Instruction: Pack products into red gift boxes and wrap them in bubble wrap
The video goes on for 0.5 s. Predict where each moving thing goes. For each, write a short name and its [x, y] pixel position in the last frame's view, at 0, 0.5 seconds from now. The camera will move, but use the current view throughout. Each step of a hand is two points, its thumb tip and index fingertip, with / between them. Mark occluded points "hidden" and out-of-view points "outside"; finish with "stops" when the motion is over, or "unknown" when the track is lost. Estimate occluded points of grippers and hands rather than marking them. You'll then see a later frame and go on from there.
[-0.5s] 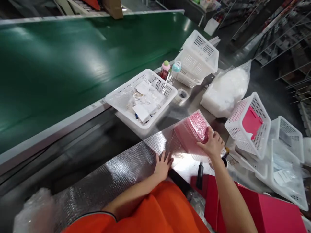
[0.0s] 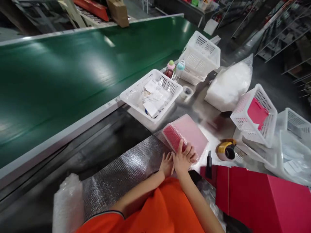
right hand: [176, 151]/[181, 141] [177, 149]/[175, 142]

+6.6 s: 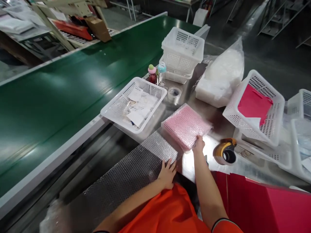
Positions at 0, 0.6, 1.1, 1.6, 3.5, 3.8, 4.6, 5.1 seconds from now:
red gift box in bubble wrap: [186, 126] [186, 126] [186, 126] [186, 126] [184, 129] [182, 130] [180, 128] [181, 127]
bubble wrap roll with loose sheet: [124, 178] [126, 177] [116, 181] [114, 185] hidden hidden hidden hidden
black utility knife: hidden [207, 164] [181, 150] [156, 136] [213, 171] stops
left hand: [175, 186]/[178, 167] [160, 159]/[162, 151] [155, 152]/[154, 140] [154, 152]/[154, 139] unknown
right hand: [197, 133]/[198, 138] [203, 160]/[209, 161] unknown

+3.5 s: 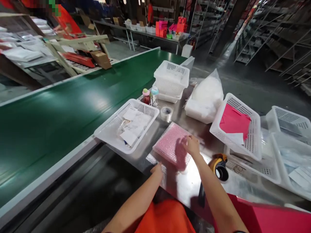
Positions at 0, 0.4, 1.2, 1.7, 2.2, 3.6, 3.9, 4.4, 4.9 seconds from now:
red gift box in bubble wrap: [175, 146] [174, 147] [171, 145] [170, 145] [170, 144] [170, 144] [171, 145] [169, 146] [171, 146]
yellow tape dispenser: [219, 167] [219, 167] [219, 167] [219, 167] [219, 167] [219, 167] [219, 167] [219, 171] [204, 173]
right hand: [183, 142]/[184, 137] [182, 139]/[185, 132] [170, 160]/[170, 164] [181, 148]/[178, 140] [183, 136]/[183, 138] unknown

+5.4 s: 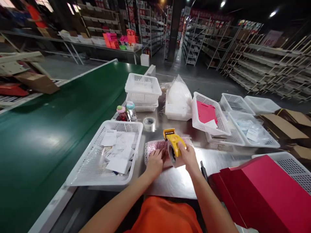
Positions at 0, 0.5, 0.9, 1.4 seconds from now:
yellow tape dispenser: [175, 146] [173, 151] [185, 222] [174, 183]
left hand: [164, 157]/[168, 154] [163, 158]/[161, 140] [165, 162]/[164, 139] [166, 163]/[164, 140]
right hand: [179, 139]/[177, 146] [175, 143]/[175, 151] [187, 214]/[187, 225] [175, 174]/[176, 180]

